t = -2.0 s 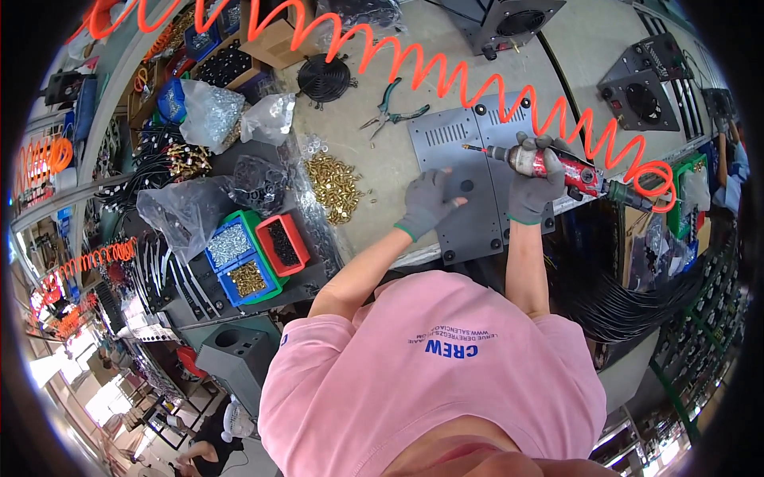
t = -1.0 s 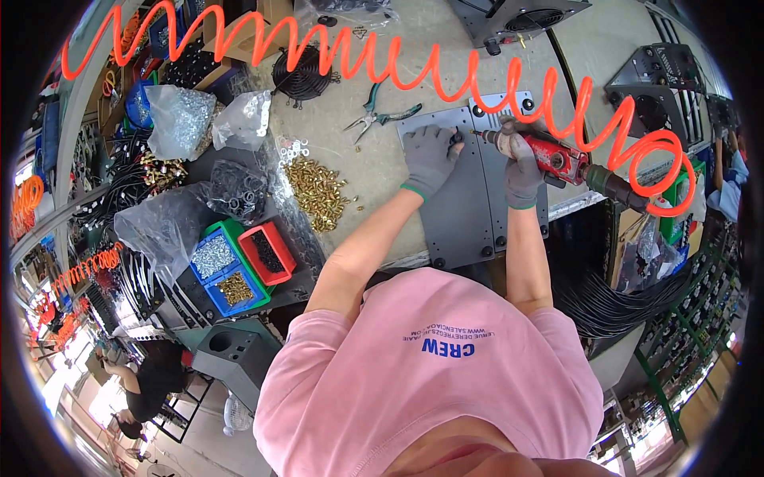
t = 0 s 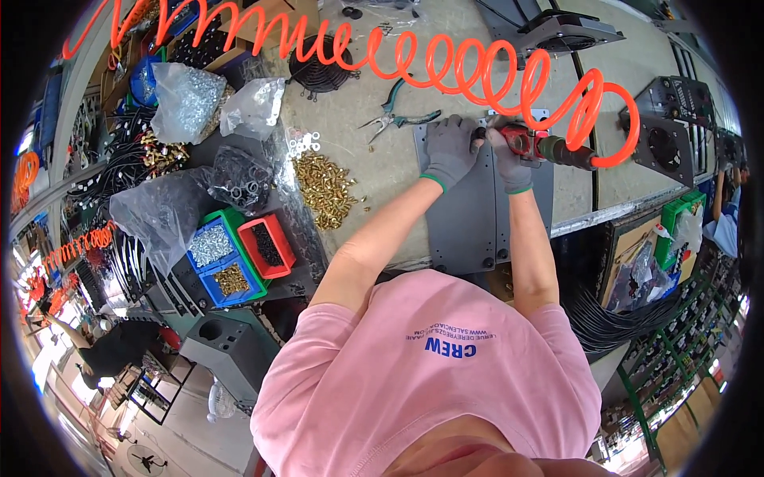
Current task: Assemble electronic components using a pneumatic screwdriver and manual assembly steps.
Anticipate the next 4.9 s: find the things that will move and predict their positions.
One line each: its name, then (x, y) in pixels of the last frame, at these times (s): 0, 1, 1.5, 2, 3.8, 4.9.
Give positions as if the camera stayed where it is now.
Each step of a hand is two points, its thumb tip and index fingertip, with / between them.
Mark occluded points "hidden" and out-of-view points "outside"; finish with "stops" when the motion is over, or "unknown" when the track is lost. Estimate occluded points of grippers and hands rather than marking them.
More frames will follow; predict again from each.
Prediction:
red pneumatic screwdriver: (525, 143) (554, 184) (572, 181) (589, 175) (443, 144) (455, 154)
left hand: (475, 141)/(472, 129) (436, 143)/(444, 145) (420, 111)/(423, 106) (362, 22)/(357, 14) (429, 150)/(423, 134) (415, 155)/(410, 143)
right hand: (488, 132)/(497, 123) (530, 160)/(544, 137) (566, 158)/(573, 144) (568, 167)/(575, 147) (424, 143)/(428, 131) (432, 141)/(437, 131)

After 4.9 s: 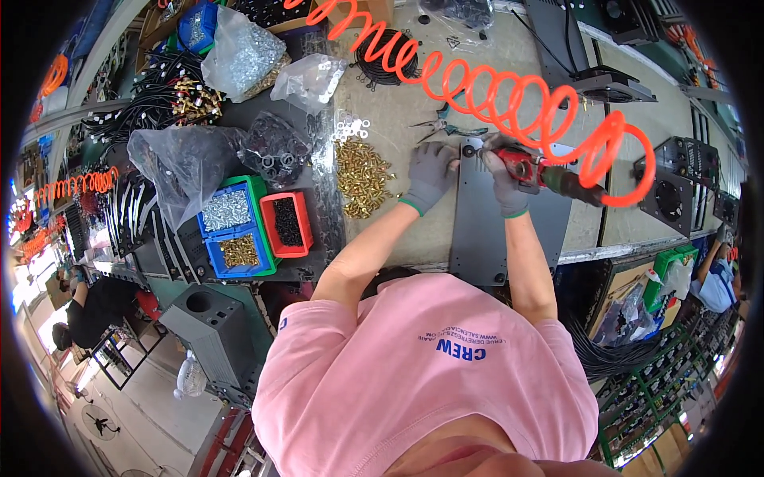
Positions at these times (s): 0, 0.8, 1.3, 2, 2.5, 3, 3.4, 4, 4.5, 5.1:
red pneumatic screwdriver: (525, 167) (454, 162) (387, 166) (382, 177) stops
gray L-shaped metal chassis panel: (480, 217) (480, 217) (480, 217) (480, 217) (456, 179) (463, 187) (487, 220) (492, 185) (500, 199) (498, 200)
gray L-shaped metal chassis panel: (544, 215) (544, 215) (544, 215) (544, 215) (532, 198) (538, 194) (546, 198) (588, 239) (572, 226) (569, 233)
round black rubber foot: (520, 157) (520, 157) (520, 157) (520, 157) (487, 113) (471, 115) hidden hidden hidden hidden
round black rubber foot: (468, 150) (468, 150) (468, 150) (468, 150) (432, 107) (415, 125) hidden hidden hidden hidden
left hand: (453, 164)/(451, 152) (406, 187)/(401, 174) (399, 211)/(398, 201) (494, 279)/(499, 271) (444, 256)/(435, 252) (463, 278)/(452, 265) (487, 268)/(471, 247) (519, 275)/(519, 267) (523, 286)/(523, 276) (526, 292)/(539, 280)
right hand: (485, 153)/(493, 145) (432, 181)/(439, 170) (398, 189)/(405, 172) (470, 255)/(471, 238) (531, 262)/(520, 252) (540, 253)/(525, 246) (547, 252)/(532, 239) (574, 281)/(585, 274) (527, 274)/(529, 242) (518, 264)/(512, 251)

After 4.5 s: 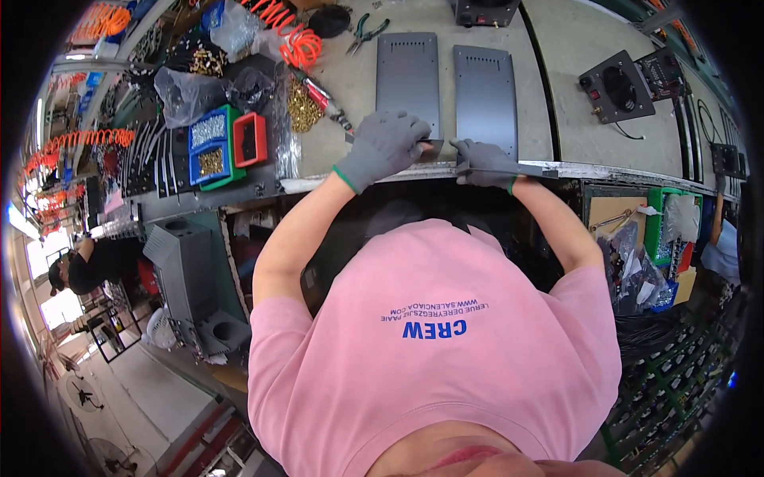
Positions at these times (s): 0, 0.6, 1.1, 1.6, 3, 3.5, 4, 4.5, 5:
gray L-shaped metal chassis panel: (486, 105) (472, 98) (464, 92) (465, 85) (398, 71) stops
brass solenoid valve with black hose: hidden hidden hidden hidden hidden hidden (204, 90) (192, 120) (214, 131)
left hand: (423, 146)/(419, 133) (426, 150)/(435, 131) (438, 161)/(442, 143) (457, 151)/(454, 144) (221, 68)/(220, 67) (208, 72)/(203, 74) (197, 103)/(191, 94) (177, 143)/(174, 126) (207, 145)/(203, 132)
right hand: (462, 178)/(458, 144) (441, 156)/(429, 141) (444, 155)/(444, 155) (462, 157)/(460, 152) (389, 195)/(399, 190) (234, 100)/(243, 77) (206, 91)/(211, 80) (205, 108)/(216, 91) (224, 117)/(228, 110)

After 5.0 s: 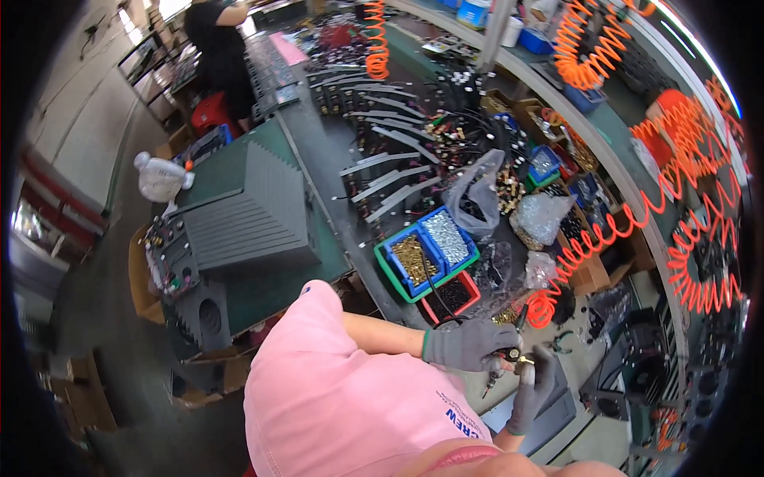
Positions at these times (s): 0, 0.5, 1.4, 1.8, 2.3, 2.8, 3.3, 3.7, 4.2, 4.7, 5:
brass solenoid valve with black hose: (513, 355) (517, 352) (513, 357) (492, 348) (480, 335) stops
left hand: (509, 372)/(514, 350) (513, 368)/(519, 346) (509, 375)/(514, 350) (485, 366)/(494, 340) (476, 354)/(480, 327) (478, 348)/(481, 321) (487, 350)/(492, 325) (486, 346)/(490, 321) (485, 347)/(487, 323) stops
right hand: (527, 364)/(529, 355) (525, 362)/(532, 349) (530, 364)/(531, 354) (506, 354)/(509, 343) (494, 343)/(501, 328) (496, 335)/(502, 322) (505, 338)/(510, 326) stops

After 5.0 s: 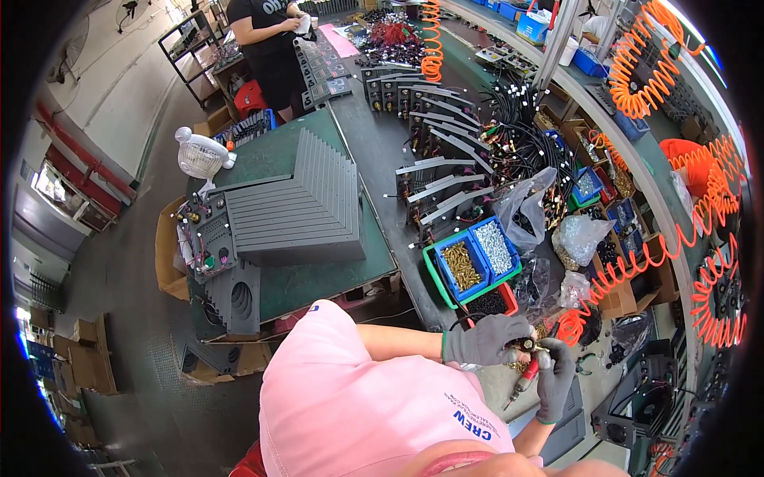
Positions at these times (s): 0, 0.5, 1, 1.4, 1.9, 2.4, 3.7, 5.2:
brass solenoid valve with black hose: (528, 345) (541, 356) (590, 383) (569, 366) (563, 387) (557, 403) (543, 414) (544, 404)
left hand: (525, 362)/(530, 339) (543, 375)/(551, 345) (513, 341)/(517, 326) (493, 271)/(497, 265) (496, 272)/(498, 271) (492, 258)/(496, 257) (493, 288)/(492, 285) (395, 325)/(404, 320)
right hand: (543, 354)/(546, 344) (547, 352)/(542, 337) (596, 385)/(591, 368) (586, 381)/(576, 371) (573, 402)/(565, 392) (563, 419)/(556, 409) (547, 429)/(541, 420) (548, 417)/(540, 409)

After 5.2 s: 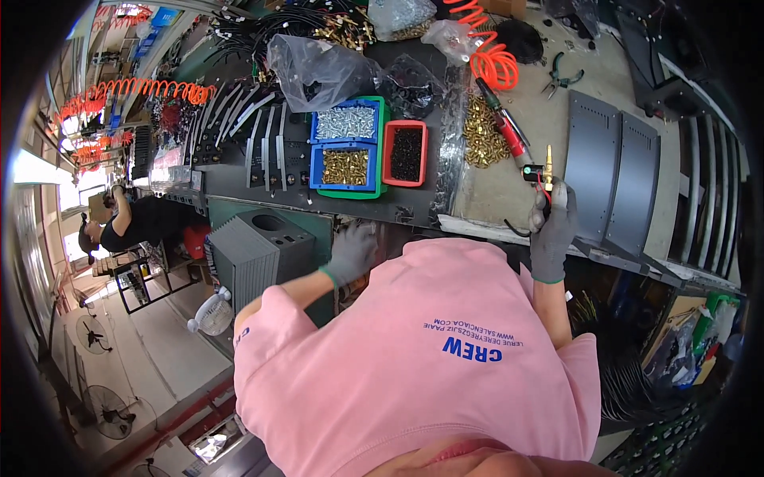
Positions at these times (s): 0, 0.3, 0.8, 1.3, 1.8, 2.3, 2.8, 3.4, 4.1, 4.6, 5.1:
brass solenoid valve with black hose: (542, 174) (531, 169) (549, 169) (532, 147) (526, 146) (518, 151) (510, 158) (497, 165) (493, 192) (496, 204) (536, 37)
left hand: (372, 252)/(374, 241) (371, 277)/(370, 260) (445, 76)/(446, 68) (442, 49)/(443, 45) (453, 54)/(449, 52) (482, 83)/(488, 84) (508, 136)/(516, 129) (486, 128)/(506, 133) (487, 168)/(498, 182) (491, 191)/(514, 194) (548, 37)/(554, 25)
right hand: (561, 184)/(548, 179) (553, 178)/(541, 177) (568, 180)/(557, 178) (547, 157)/(537, 159) (538, 156)/(531, 155) (528, 158)/(525, 156) (519, 171)/(519, 166) (509, 174)/(513, 170) (510, 204)/(515, 195) (513, 215)/(518, 205) (546, 271)/(562, 259)

